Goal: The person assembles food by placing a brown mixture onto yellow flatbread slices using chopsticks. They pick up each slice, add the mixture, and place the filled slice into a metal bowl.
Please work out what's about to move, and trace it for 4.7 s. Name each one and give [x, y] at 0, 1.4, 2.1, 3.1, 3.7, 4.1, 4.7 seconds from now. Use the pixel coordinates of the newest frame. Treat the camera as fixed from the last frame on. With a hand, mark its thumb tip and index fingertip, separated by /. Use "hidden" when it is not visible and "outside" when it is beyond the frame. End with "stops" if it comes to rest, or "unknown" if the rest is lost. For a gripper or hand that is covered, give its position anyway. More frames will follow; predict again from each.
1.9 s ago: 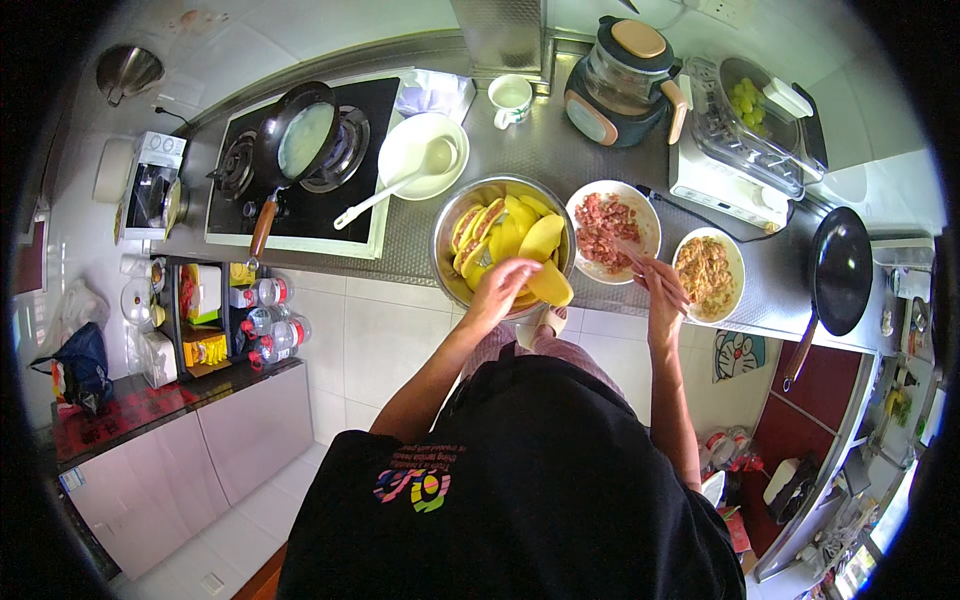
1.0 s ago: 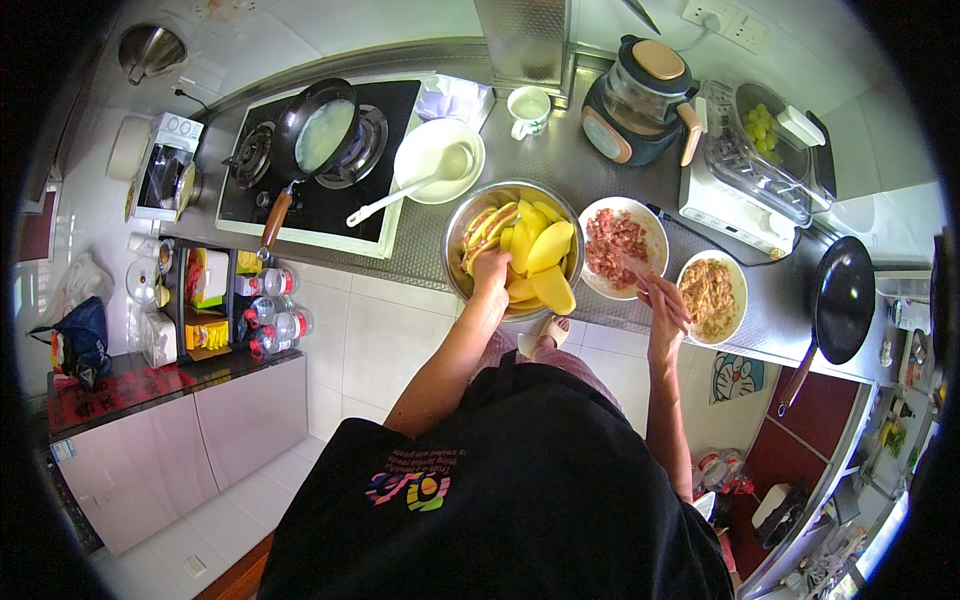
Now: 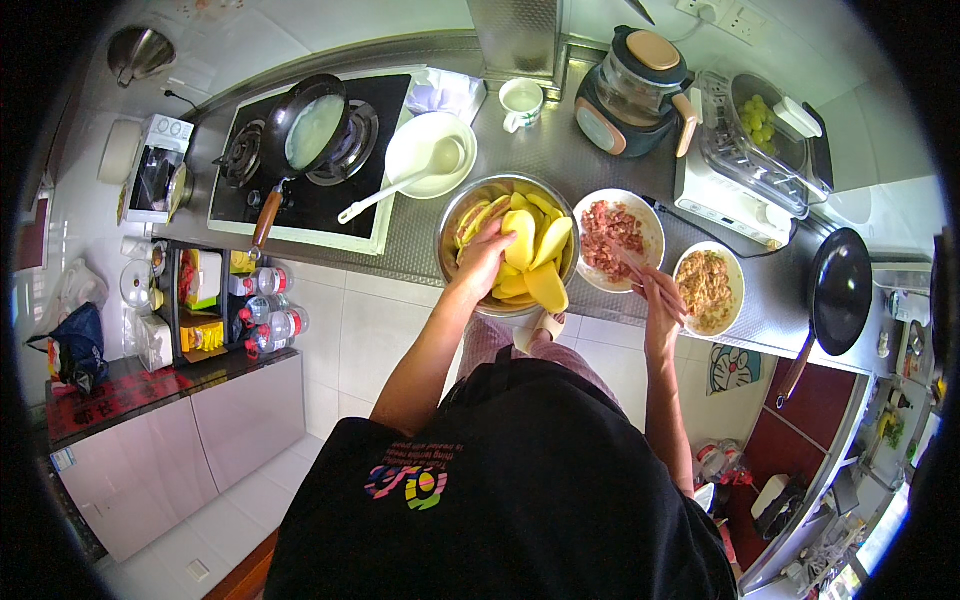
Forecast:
pair of reddish chopsticks: [654, 291] [651, 286] [651, 286] [651, 284] [652, 285] [651, 285] [634, 266]
yellow slit slice: hidden hidden hidden [517, 232] [525, 245] [542, 251] [547, 246]
left hand: [515, 236]/[518, 216] [519, 242]/[515, 218] [509, 280]/[508, 272] [519, 234]/[508, 223] [523, 239]/[544, 231] [546, 242]/[559, 245] [542, 231]/[566, 231]
right hand: [650, 277]/[644, 269] [651, 279]/[643, 270] [651, 278]/[644, 269] [651, 278]/[644, 268] [651, 276]/[643, 268] [653, 281]/[645, 272] [628, 259]/[627, 250]

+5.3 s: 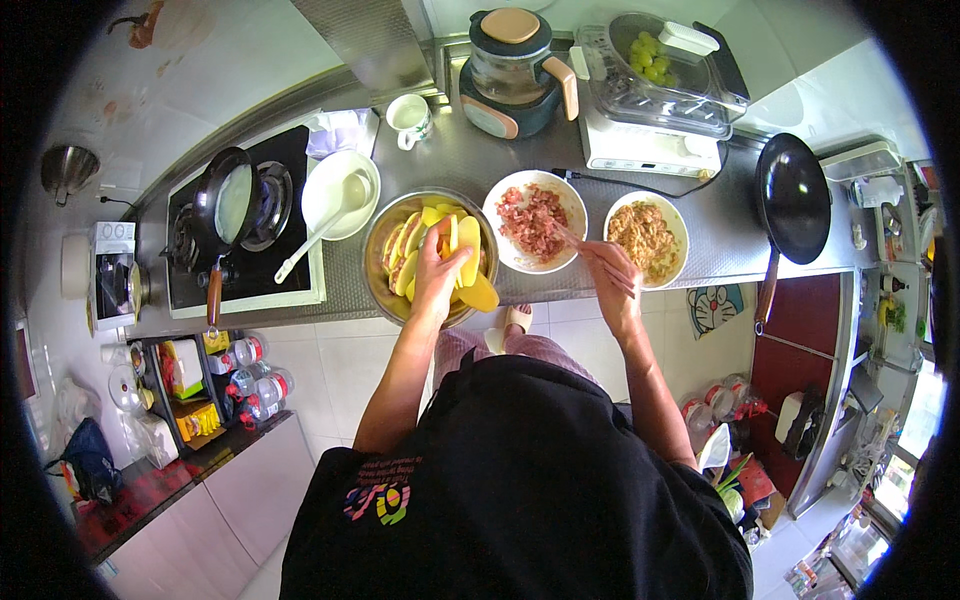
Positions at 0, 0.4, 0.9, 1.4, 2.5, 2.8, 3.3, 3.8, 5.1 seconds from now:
pair of reddish chopsticks: [591, 253] [591, 256] [589, 255] [570, 246] [610, 255] [627, 273] [586, 299] [613, 283] [594, 261]
yellow slit slice: [462, 249] [460, 253] [469, 229] [459, 236] [497, 228] [544, 228] [553, 221] [480, 221] [476, 232]
portion of pink minced meat: hidden hidden hidden [524, 221] [543, 209] [561, 214] [556, 221] [480, 221] [476, 230]
left hand: [470, 253]/[458, 219] [459, 252]/[446, 233] [484, 236]/[460, 211] [459, 231]/[445, 215] [487, 222]/[483, 201] [537, 220]/[534, 191] [529, 216]/[543, 192] [461, 220]/[472, 197] [457, 230]/[465, 209]
right hand: [589, 256]/[585, 248] [580, 245]/[571, 242] [592, 244]/[581, 245] [576, 236]/[566, 231] [635, 257]/[619, 250] [647, 274]/[631, 264] [576, 321]/[582, 305] [618, 272]/[606, 270] [618, 263]/[602, 255]

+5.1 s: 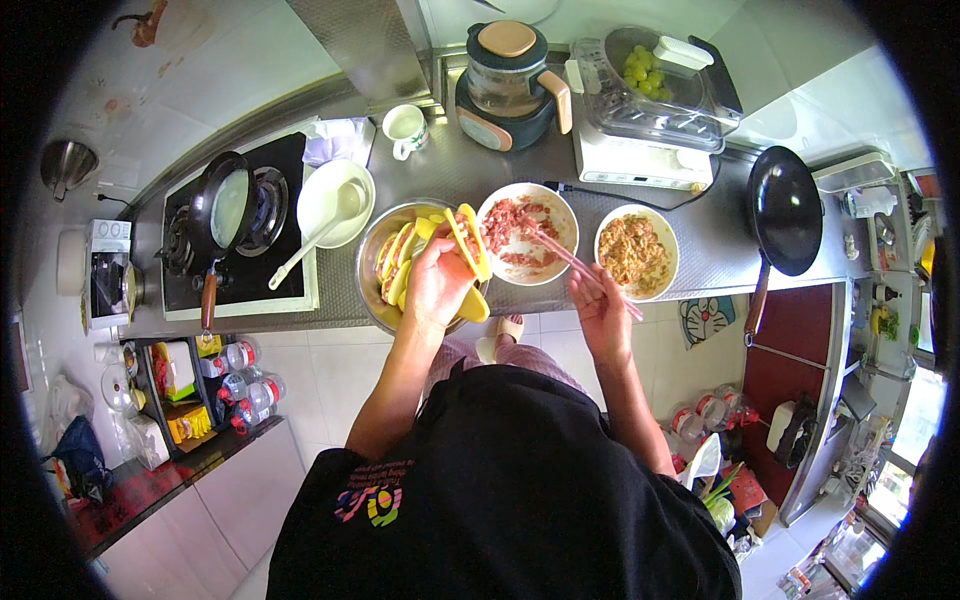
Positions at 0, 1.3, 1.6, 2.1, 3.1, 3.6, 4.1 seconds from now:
pair of reddish chopsticks: [585, 273] [598, 305] [613, 299] [624, 297] [595, 275] [585, 278] [590, 266]
yellow slit slice: [468, 243] [528, 208] [538, 219] [546, 228] [499, 241] [504, 252] [392, 251]
portion of pink minced meat: [468, 242] [528, 211] [539, 224] [546, 230] [501, 240] [509, 252] [400, 248]
left hand: [450, 241]/[458, 220] [504, 199]/[522, 186] [510, 209]/[532, 192] [522, 216]/[541, 201] [469, 225]/[486, 210] [508, 232]/[514, 222] [405, 269]/[400, 245]
right hand: [608, 275]/[593, 267] [594, 340]/[602, 321] [649, 313]/[629, 293] [657, 309]/[634, 289] [594, 273]/[588, 262] [592, 284]/[586, 274] [587, 270]/[582, 259]

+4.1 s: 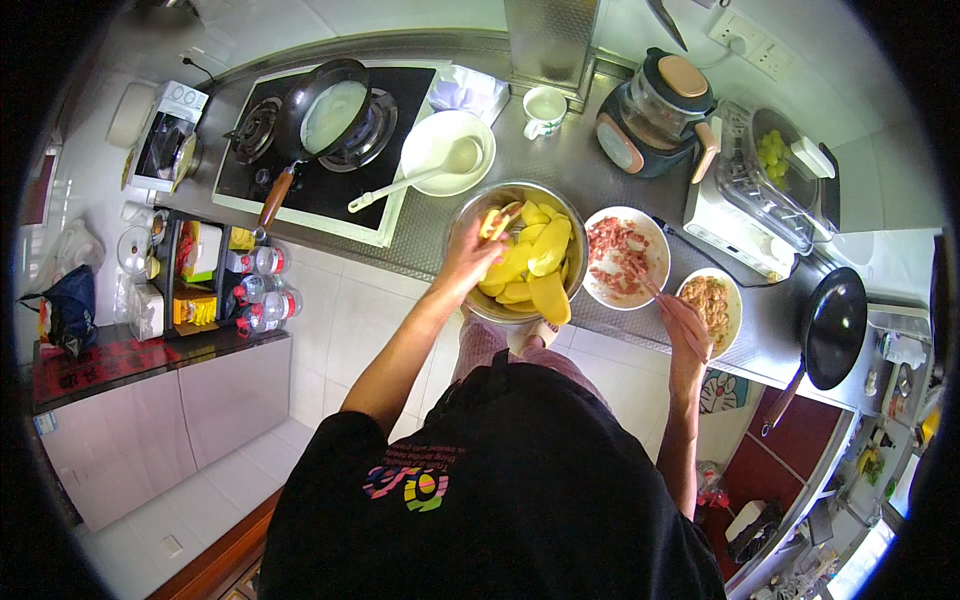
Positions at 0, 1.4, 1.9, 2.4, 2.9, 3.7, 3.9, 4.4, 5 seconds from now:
yellow oval slice: [549, 246] [549, 246] [549, 246] [549, 241] [551, 255] [469, 244] stops
left hand: [498, 245]/[499, 220] [472, 231]/[473, 200] [517, 247]/[516, 215] [548, 257]/[546, 212] [536, 266]/[545, 242] [550, 248]/[550, 219] [549, 248]/[548, 222] [560, 255]/[547, 244] [529, 265]/[530, 254]
right hand: [667, 315]/[666, 302] [668, 326]/[666, 315] [665, 328]/[664, 317] [662, 334]/[661, 324] [662, 326]/[659, 316] [657, 317]/[655, 306] [656, 320]/[654, 311] [658, 324]/[656, 314] [656, 314]/[655, 304]

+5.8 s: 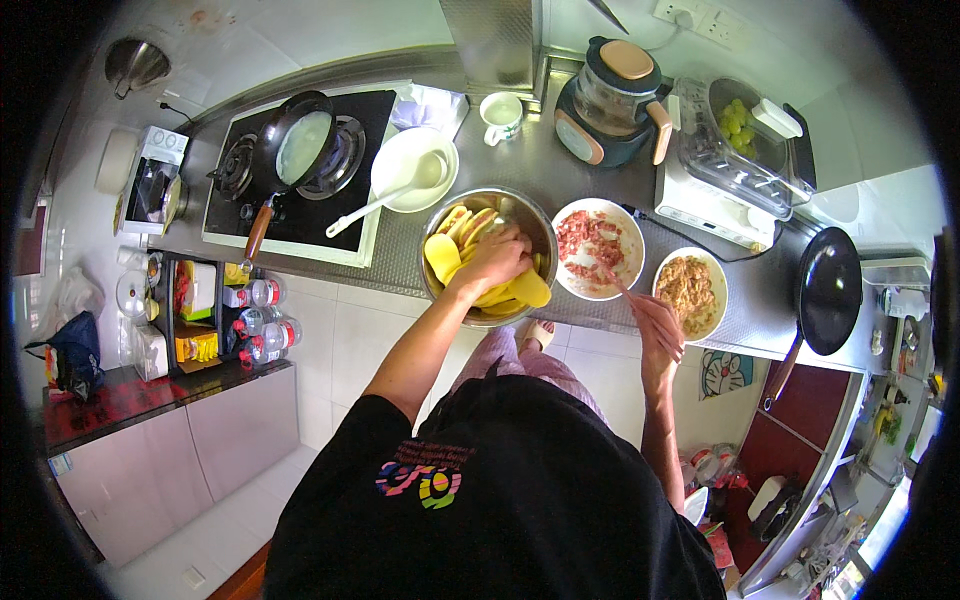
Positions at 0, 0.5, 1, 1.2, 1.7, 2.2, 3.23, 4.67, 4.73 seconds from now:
pair of reddish chopsticks: [642, 312] [649, 321] [629, 333] [693, 366] [727, 341] [707, 335] [700, 335] [709, 337] [716, 341]
yellow slit slice: [530, 288] [516, 304] [500, 289] [530, 335] [635, 383] [657, 334] [667, 315] stops
left hand: [522, 265]/[522, 252] [509, 302]/[535, 277] [502, 255]/[512, 233] [509, 267]/[528, 264] [571, 315]/[594, 329] [633, 304]/[625, 301] [647, 304]/[641, 289] stops
right hand: [640, 311]/[638, 303] [649, 328]/[649, 315] [627, 345]/[629, 329] [690, 364]/[694, 347] [728, 341]/[730, 327] [703, 335]/[703, 324] [701, 336]/[701, 328] [701, 332]/[700, 319] [711, 342]/[709, 330]

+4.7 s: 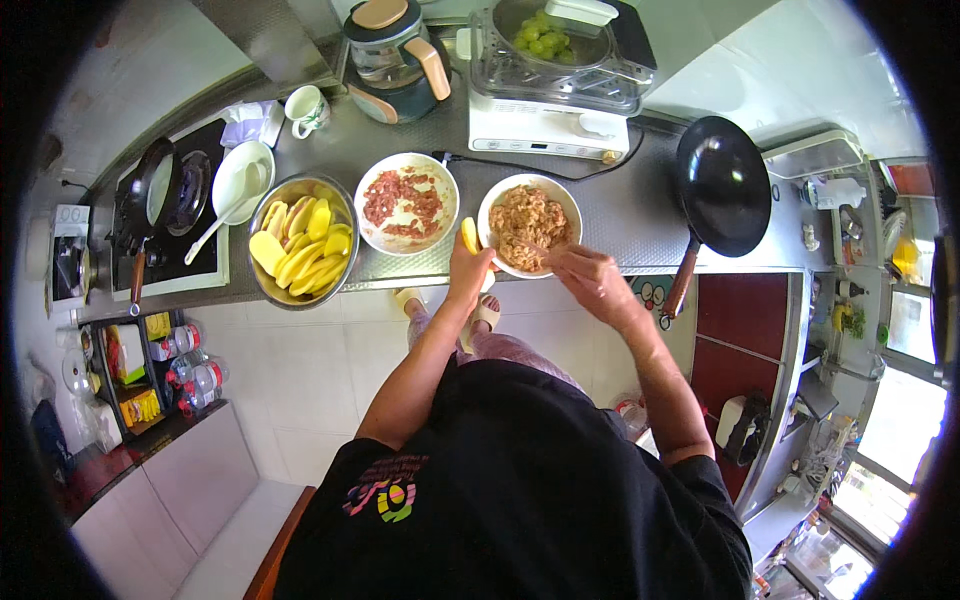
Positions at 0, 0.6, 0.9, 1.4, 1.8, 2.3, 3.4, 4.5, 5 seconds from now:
pair of reddish chopsticks: [567, 264] [552, 252] [585, 236] [590, 247] [592, 261] [588, 250] [578, 252] [599, 253] [577, 244]
right hand: [561, 267]/[553, 254] [546, 255]/[540, 243] [570, 234]/[566, 224] [577, 246]/[573, 238] [584, 256]/[579, 249] [579, 247]/[575, 238] [576, 254]/[569, 245] [600, 240]/[588, 229] [574, 242]/[565, 234]

